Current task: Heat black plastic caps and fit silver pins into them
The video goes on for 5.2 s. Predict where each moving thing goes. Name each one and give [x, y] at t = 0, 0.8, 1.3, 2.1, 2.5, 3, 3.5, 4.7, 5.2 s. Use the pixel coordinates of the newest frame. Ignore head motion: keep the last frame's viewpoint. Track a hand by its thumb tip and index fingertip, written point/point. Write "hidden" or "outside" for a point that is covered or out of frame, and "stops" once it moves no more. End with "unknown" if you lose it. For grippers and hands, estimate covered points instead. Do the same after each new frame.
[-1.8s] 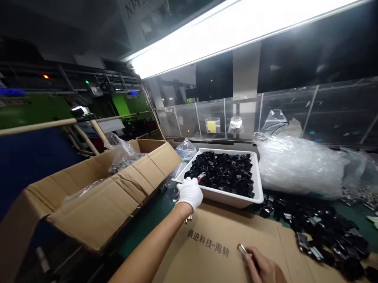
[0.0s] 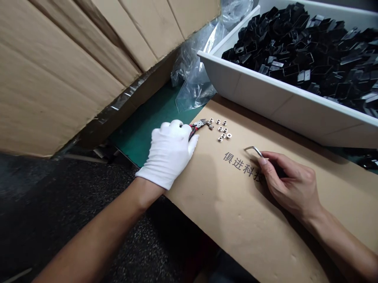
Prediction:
red and black handled pliers: [194, 129] [205, 136] [227, 169] [227, 169] [227, 169] [227, 169] [227, 169] [227, 169] [233, 159]
silver hex key: [256, 150] [262, 150] [287, 152] [284, 152] [282, 152] [282, 150] [281, 149] [277, 148] [301, 172]
small silver pin: [210, 126] [218, 128] [212, 127] [203, 125] hidden hidden hidden hidden hidden
left hand: [196, 137]/[187, 135] [207, 146]/[199, 146] [213, 128]/[212, 132] [209, 127]/[207, 125] [216, 124]/[212, 127] [213, 129]/[213, 130] [236, 139]/[221, 105] [222, 110]/[207, 91] [219, 173]/[218, 153]
right hand: [262, 162]/[259, 156] [262, 162]/[261, 155] [285, 166]/[283, 159] [281, 165]/[277, 160] [282, 164]/[277, 159] [283, 163]/[276, 158] [283, 162]/[274, 159] [276, 158]/[273, 158] [306, 183]/[300, 177]

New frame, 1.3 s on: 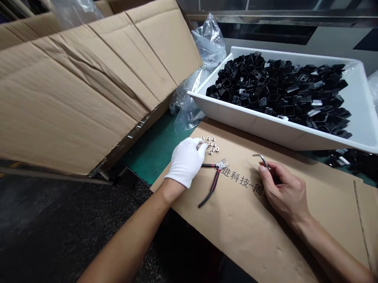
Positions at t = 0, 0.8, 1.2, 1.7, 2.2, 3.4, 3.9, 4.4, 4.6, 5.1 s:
red and black handled pliers: [213, 176] [213, 176] [213, 176] [213, 176] [213, 176] [213, 176] [219, 168] [302, 195] [360, 214] outside
silver hex key: [262, 159] [261, 158] [260, 159] [260, 157] [259, 157] [258, 156] [278, 175] outside outside outside
left hand: [204, 144]/[204, 148] [201, 144]/[200, 142] [206, 141]/[204, 143] [204, 145]/[205, 145] [224, 151]/[209, 126] [209, 130]/[197, 116] [212, 181]/[210, 164] unknown
right hand: [262, 170]/[261, 164] [259, 169]/[257, 165] [260, 169]/[257, 165] [260, 167]/[256, 164] [260, 167]/[256, 165] [255, 164]/[255, 164] [278, 182]/[275, 178] outside outside outside

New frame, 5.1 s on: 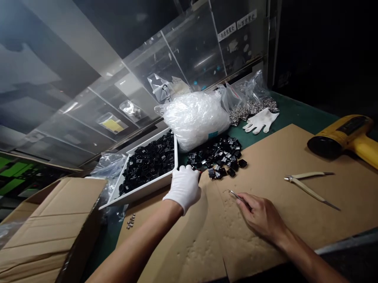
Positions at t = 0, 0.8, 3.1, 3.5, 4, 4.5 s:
red and black handled pliers: [200, 175] hidden [185, 226] [183, 221] stops
silver hex key: [235, 195] [245, 187] [262, 217] hidden hidden hidden
yellow heat gun: [347, 135] [347, 135] hidden [290, 194] stops
left hand: [197, 187]/[197, 182] [220, 185]/[219, 181] [185, 218]/[198, 228] [182, 215]/[196, 223] stops
right hand: [240, 201]/[235, 202] [249, 195]/[245, 195] unknown

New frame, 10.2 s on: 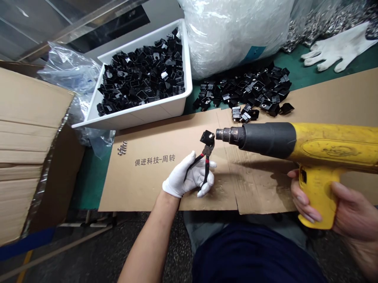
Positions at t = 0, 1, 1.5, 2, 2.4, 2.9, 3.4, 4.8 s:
red and black handled pliers: [204, 158] [207, 157] [203, 165] stops
yellow heat gun: [318, 146] [321, 147] [306, 158] [295, 166] [298, 164] [300, 163] stops
black plastic cap: [207, 138] [208, 136] [192, 152] [189, 157] [190, 157] [190, 156] [193, 155] [198, 156]
left hand: [194, 152]/[215, 169] [196, 151]/[218, 163] [198, 170]/[209, 164] [197, 169]/[206, 165] [196, 168]/[207, 165] [194, 168]/[207, 166] [198, 169]/[207, 163] [201, 171]/[212, 165]

